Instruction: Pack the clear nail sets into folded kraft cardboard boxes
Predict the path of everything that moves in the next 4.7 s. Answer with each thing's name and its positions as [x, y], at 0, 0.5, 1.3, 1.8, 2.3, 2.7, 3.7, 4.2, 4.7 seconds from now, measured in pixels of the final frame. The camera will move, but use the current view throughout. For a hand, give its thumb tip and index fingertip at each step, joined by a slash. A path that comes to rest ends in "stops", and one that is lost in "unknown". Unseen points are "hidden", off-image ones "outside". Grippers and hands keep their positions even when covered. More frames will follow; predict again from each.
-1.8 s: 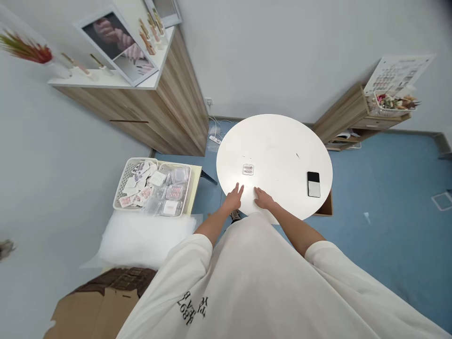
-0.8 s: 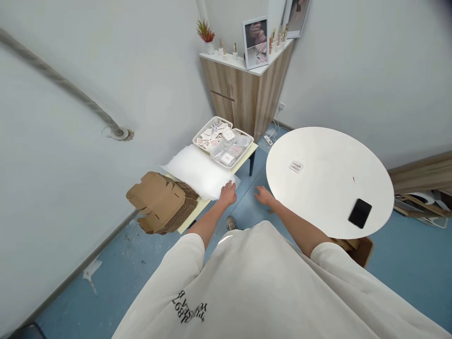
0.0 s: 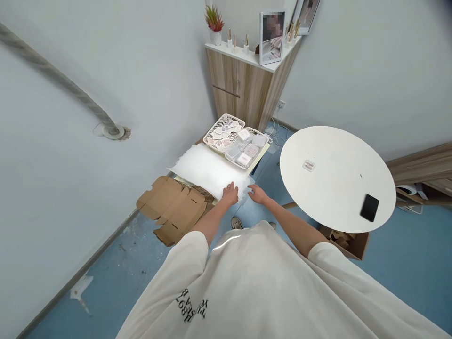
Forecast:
white translucent wrapping sheet: [210, 171] [210, 171] [211, 172] [216, 172] [276, 172] [311, 186] [335, 199] [329, 194] [326, 190]
left hand: [236, 196]/[238, 187] [235, 196]/[238, 186] [233, 198]/[236, 183] [247, 190]/[246, 179] [293, 190]/[292, 179] [330, 203]/[327, 196] [335, 201]/[337, 195] [332, 194]/[338, 191] [323, 180]/[325, 174]
right hand: [249, 193]/[247, 186] [247, 194]/[245, 188] [240, 181]/[237, 179] [256, 172]/[249, 167] [313, 180]/[312, 172] [345, 198]/[345, 194] [362, 207]/[359, 205] [355, 203]/[351, 199] [349, 200]/[344, 196]

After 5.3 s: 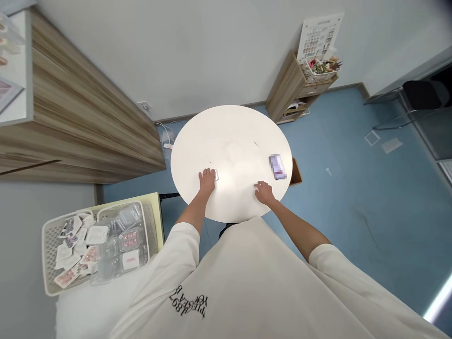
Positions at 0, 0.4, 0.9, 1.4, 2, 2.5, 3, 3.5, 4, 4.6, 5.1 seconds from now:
clear nail set case: [213, 174] [226, 176] [253, 172] [256, 166] [258, 166] [257, 172] [257, 172] [258, 177] [258, 175] hidden hidden
white translucent wrapping sheet: [237, 180] [240, 180] [249, 175] [252, 172] [252, 173] [251, 172] [250, 175] [251, 170] [250, 169] [249, 172] [246, 178]
left hand: [211, 182]/[214, 173] [224, 183]/[226, 174] [250, 180]/[252, 171] [252, 174]/[254, 167] [251, 175]/[254, 168] [251, 192]/[249, 183] [245, 192]/[247, 194] [248, 188]/[253, 181] [249, 186]/[253, 178] [250, 189]/[251, 181] [250, 198]/[249, 191]
right hand: [257, 191]/[254, 186] [260, 191]/[257, 186] [266, 187]/[261, 183] [266, 186]/[261, 183] [266, 186]/[262, 185] [265, 185]/[261, 184] [262, 195]/[260, 190] [262, 178]/[262, 181] [260, 174]/[260, 176] [259, 187]/[253, 182] [257, 193]/[254, 191]

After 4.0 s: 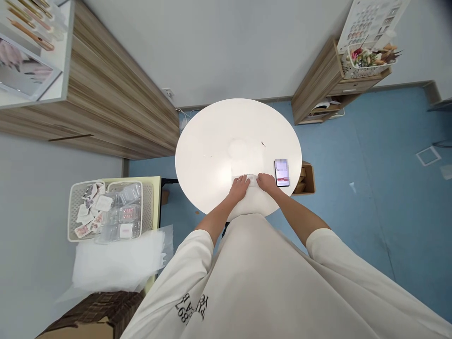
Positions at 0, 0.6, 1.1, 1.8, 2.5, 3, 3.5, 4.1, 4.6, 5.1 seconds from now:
white translucent wrapping sheet: [249, 170] [248, 174] [242, 179] [242, 172] [245, 177] [246, 181] [241, 178] [236, 180] stops
left hand: [244, 189]/[250, 181] [244, 191]/[248, 184] [242, 201]/[243, 194] [240, 183]/[241, 176] [241, 190]/[241, 176] [241, 193]/[242, 180] [242, 195]/[249, 185] [237, 194]/[243, 181] [228, 190]/[228, 184] unknown
right hand: [259, 179]/[259, 181] [254, 192]/[250, 185] [250, 198]/[248, 195] [247, 178]/[246, 179] [255, 184]/[255, 176] [254, 186]/[260, 184] [254, 187]/[256, 186] [247, 189]/[246, 187] [245, 191]/[243, 183] [245, 191]/[243, 186]

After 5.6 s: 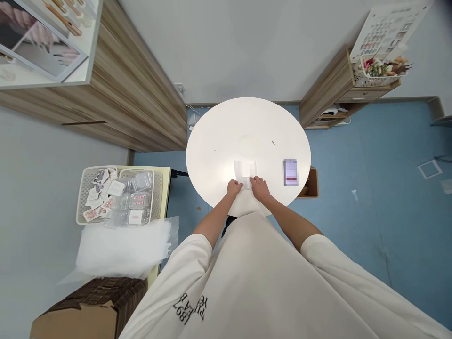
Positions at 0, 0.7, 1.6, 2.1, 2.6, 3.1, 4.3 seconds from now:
left hand: [243, 185]/[238, 185] [253, 186]/[251, 184] [250, 195]/[258, 189] [250, 189]/[256, 181] [251, 194]/[254, 187] [250, 185]/[250, 184] [244, 195]/[249, 181]

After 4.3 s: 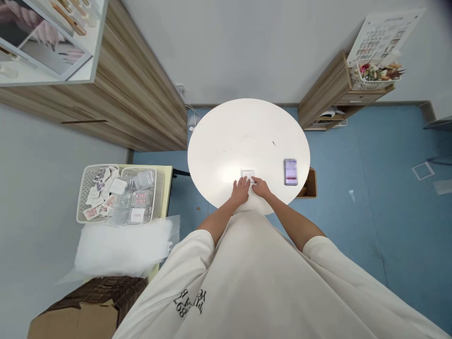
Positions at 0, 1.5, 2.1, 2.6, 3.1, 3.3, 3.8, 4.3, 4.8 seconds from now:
white translucent wrapping sheet: [248, 176] [209, 171] stops
kraft cardboard box blank: [76, 321] [76, 321] [76, 321] [76, 321] [76, 321] [89, 313] [92, 306] [92, 307] [76, 322]
left hand: [245, 193]/[250, 180] [206, 190]/[208, 175] [224, 214]/[221, 200] [194, 261]/[183, 250] outside outside outside outside outside
right hand: [254, 186]/[251, 177] [221, 192]/[221, 178] [242, 206]/[240, 196] [211, 239]/[205, 229] [133, 319]/[125, 310] [116, 337]/[104, 336] [109, 333]/[109, 325] [104, 337]/[111, 323] outside

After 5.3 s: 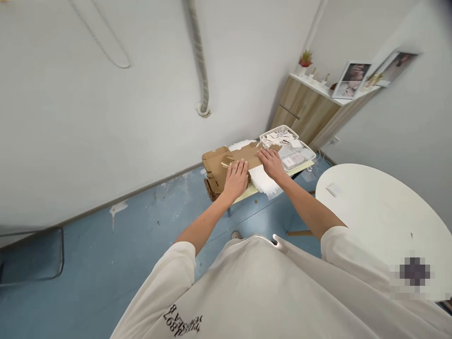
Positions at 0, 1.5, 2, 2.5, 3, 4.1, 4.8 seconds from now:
kraft cardboard box blank: [249, 157] [379, 227] [373, 218] stops
left hand: [247, 177]/[249, 162] [359, 227]/[369, 228] [350, 215]/[356, 219] [362, 223]/[363, 223] [362, 222]/[367, 223] [363, 220]/[367, 222] [356, 211]/[359, 206]
right hand: [265, 161]/[257, 152] [382, 250]/[379, 238] [373, 237]/[367, 230] [373, 233]/[368, 231] [397, 228]/[391, 226] [371, 228]/[383, 223] [371, 228]/[384, 223]

